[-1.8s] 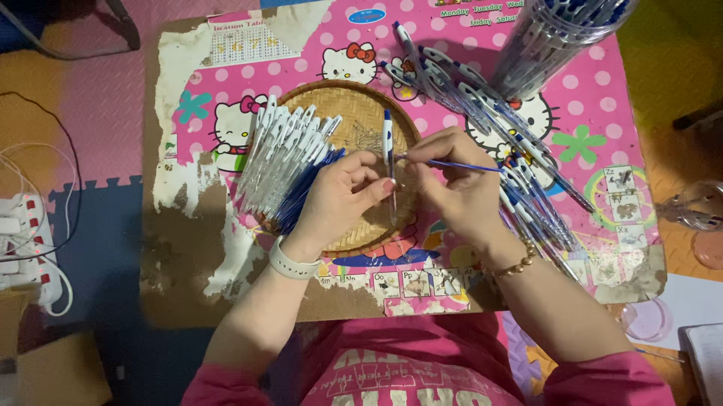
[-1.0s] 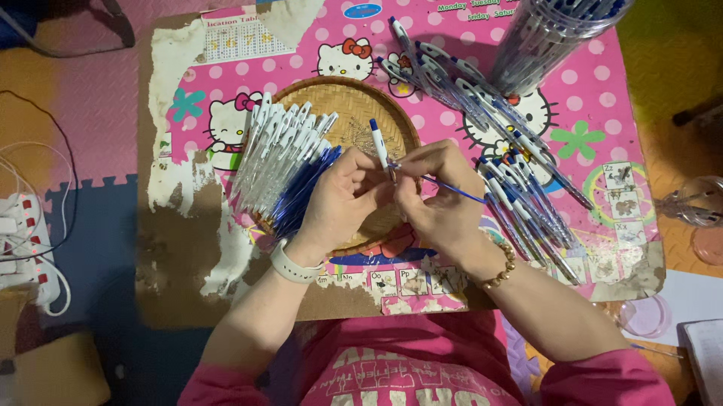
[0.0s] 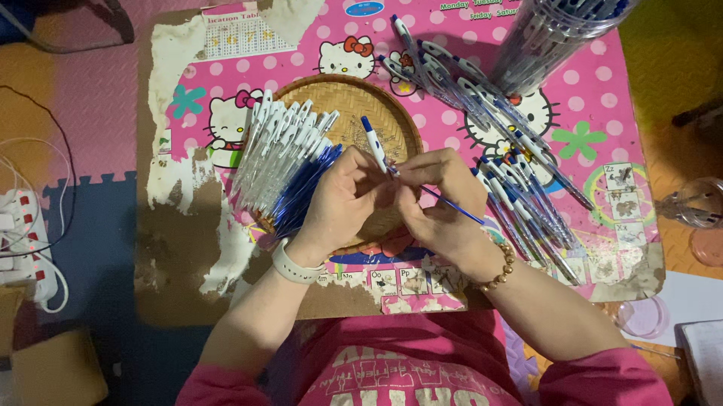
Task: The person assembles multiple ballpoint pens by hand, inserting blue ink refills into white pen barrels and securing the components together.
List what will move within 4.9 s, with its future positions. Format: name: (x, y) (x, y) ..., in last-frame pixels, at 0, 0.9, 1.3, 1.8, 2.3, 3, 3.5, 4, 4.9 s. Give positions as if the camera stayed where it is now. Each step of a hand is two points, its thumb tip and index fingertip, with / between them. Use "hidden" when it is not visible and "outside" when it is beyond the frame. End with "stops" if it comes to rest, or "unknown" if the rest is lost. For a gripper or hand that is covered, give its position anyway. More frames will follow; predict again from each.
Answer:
thin blue ink refill: (441, 197) (478, 97) (472, 101) (465, 109) (476, 103) (462, 110) (472, 107) (465, 102) (478, 115)
blue pen plunger: (366, 124) (429, 136) (427, 133) (422, 134) (425, 136) (424, 135) (424, 135) (418, 123) (417, 124)
left hand: (395, 182)/(381, 170) (384, 188)/(397, 184) (383, 187)/(390, 177) (380, 186)/(388, 179) (377, 183)/(391, 182) (384, 184)/(396, 178) (383, 187)/(394, 180) (380, 180)/(393, 172) (380, 180)/(386, 174)
right hand: (405, 177)/(400, 178) (449, 114)/(426, 124) (445, 115)/(425, 117) (437, 125)/(410, 126) (441, 124)/(415, 130) (427, 129)/(402, 132) (432, 126)/(406, 132) (450, 116)/(441, 92) (446, 143)/(431, 125)

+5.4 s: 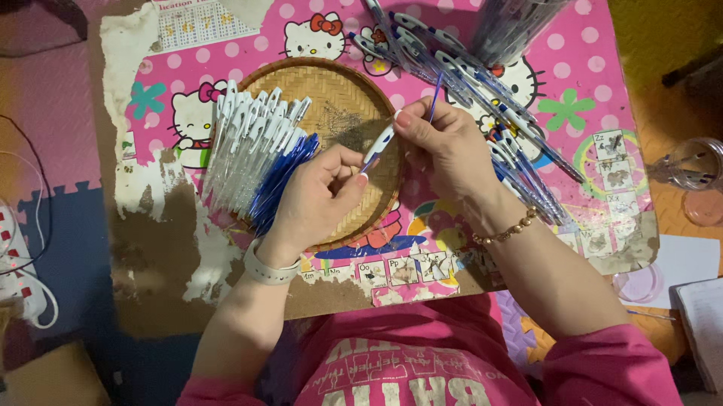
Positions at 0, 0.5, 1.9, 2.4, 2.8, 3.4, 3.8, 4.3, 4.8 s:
white and clear pen barrel: (365, 167) (356, 165) (258, 152) (217, 141) hidden hidden hidden hidden hidden
thin blue ink refill: (434, 104) (479, 83) (427, 100) (431, 101) (438, 98) (449, 93) (413, 136) (485, 59) hidden
thin blue ink refill: hidden hidden (369, 138) (379, 147) (373, 141) (381, 130) (369, 147) (297, 157) hidden
blue pen plunger: (406, 105) (424, 104) hidden hidden (406, 138) (416, 129) hidden hidden hidden
left hand: (360, 178)/(368, 168) (354, 177)/(362, 171) (246, 164)/(244, 148) (235, 167)/(234, 151) (356, 160)/(349, 145) (338, 136)/(340, 125) (355, 165)/(353, 159) (277, 180)/(279, 167) (254, 187)/(252, 174)
right hand: (393, 116)/(400, 124) (443, 73)/(448, 88) (398, 110)/(406, 121) (400, 106)/(405, 111) (400, 107)/(408, 113) (409, 100)/(412, 106) (364, 152)/(369, 133) (450, 72)/(448, 75) (386, 53)/(385, 22)

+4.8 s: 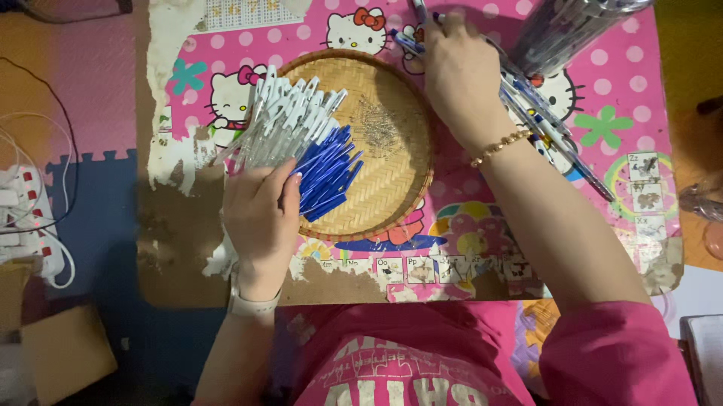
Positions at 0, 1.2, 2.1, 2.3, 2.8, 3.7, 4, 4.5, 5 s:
thin blue ink refill: hidden (454, 122) (466, 122) (462, 119) (456, 124) (454, 128) (450, 126) (459, 132) (479, 101)
white and clear pen barrel: hidden (385, 130) (400, 145) (400, 147) (398, 151) (398, 151) (398, 151) (394, 150) (405, 150)
blue pen plunger: hidden (371, 67) (396, 86) (398, 88) (392, 90) (387, 87) (387, 88) (380, 86) (403, 116)
left hand: (291, 173)/(291, 161) (396, 146)/(389, 140) (411, 167)/(392, 136) (413, 167)/(395, 138) (408, 166)/(391, 144) (413, 169)/(392, 147) (410, 167)/(391, 150) (408, 164)/(390, 145) (402, 164)/(403, 138)
right hand: (431, 55)/(434, 24) (479, 87)/(419, 122) (420, 130)/(435, 122) (420, 131)/(432, 123) (419, 133)/(430, 126) (418, 134)/(430, 128) (418, 133)/(429, 126) (413, 132)/(430, 130) (446, 97)/(439, 113)

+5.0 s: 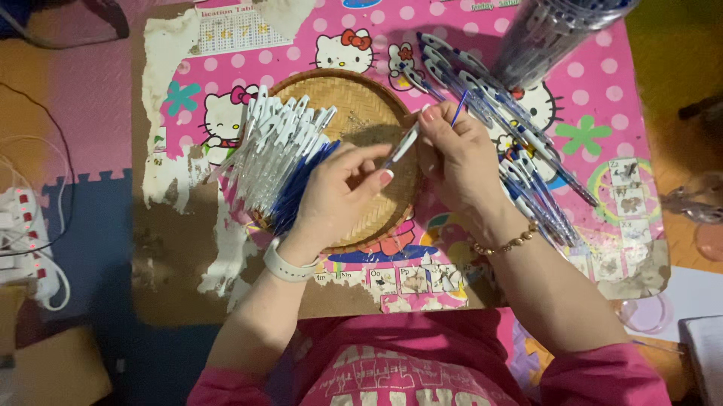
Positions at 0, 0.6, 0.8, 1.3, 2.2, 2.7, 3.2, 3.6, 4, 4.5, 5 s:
thin blue ink refill: (458, 113) (437, 121) (423, 128) (442, 118) (431, 125) (467, 104) (437, 131) (424, 154) (425, 149) (420, 148) (514, 125)
white and clear pen barrel: (389, 161) (341, 172) (365, 169) (301, 170) (212, 143) stops
thin blue ink refill: hidden hidden hidden (386, 141) (377, 153) (403, 117) (387, 150) (379, 158) (292, 184) hidden hidden
blue pen plunger: (386, 128) (414, 161) (401, 168) hidden hidden hidden hidden hidden hidden hidden hidden
left hand: (387, 174)/(387, 149) (337, 172)/(351, 164) (374, 170)/(379, 167) (304, 179)/(301, 162) (325, 167)/(324, 156) (353, 152)/(353, 141) (374, 154)/(378, 151) (361, 180)/(360, 175) (287, 190)/(282, 184) (234, 179)/(224, 189) (201, 152)/(203, 162)
right hand: (426, 109)/(420, 125) (411, 121)/(413, 140) (399, 132)/(394, 148) (413, 117)/(417, 131) (403, 125)/(407, 130) (435, 103)/(436, 110) (394, 140)/(397, 140) (372, 178)/(382, 166) (378, 154)/(381, 156) (377, 150)/(381, 157) (462, 108)/(451, 119)

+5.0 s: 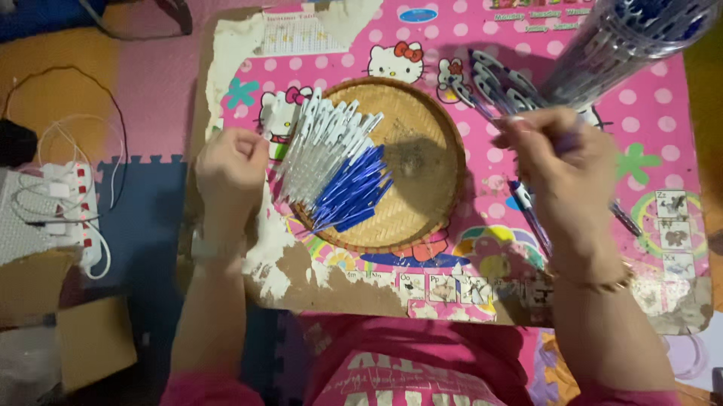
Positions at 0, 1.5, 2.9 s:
thin blue ink refill: (567, 141) (497, 124) (476, 176)
left hand: (258, 143)/(258, 152) (418, 161)/(421, 154) (427, 178)/(430, 160)
right hand: (516, 121)/(503, 131) (461, 127)/(440, 134) (430, 165)/(446, 164)

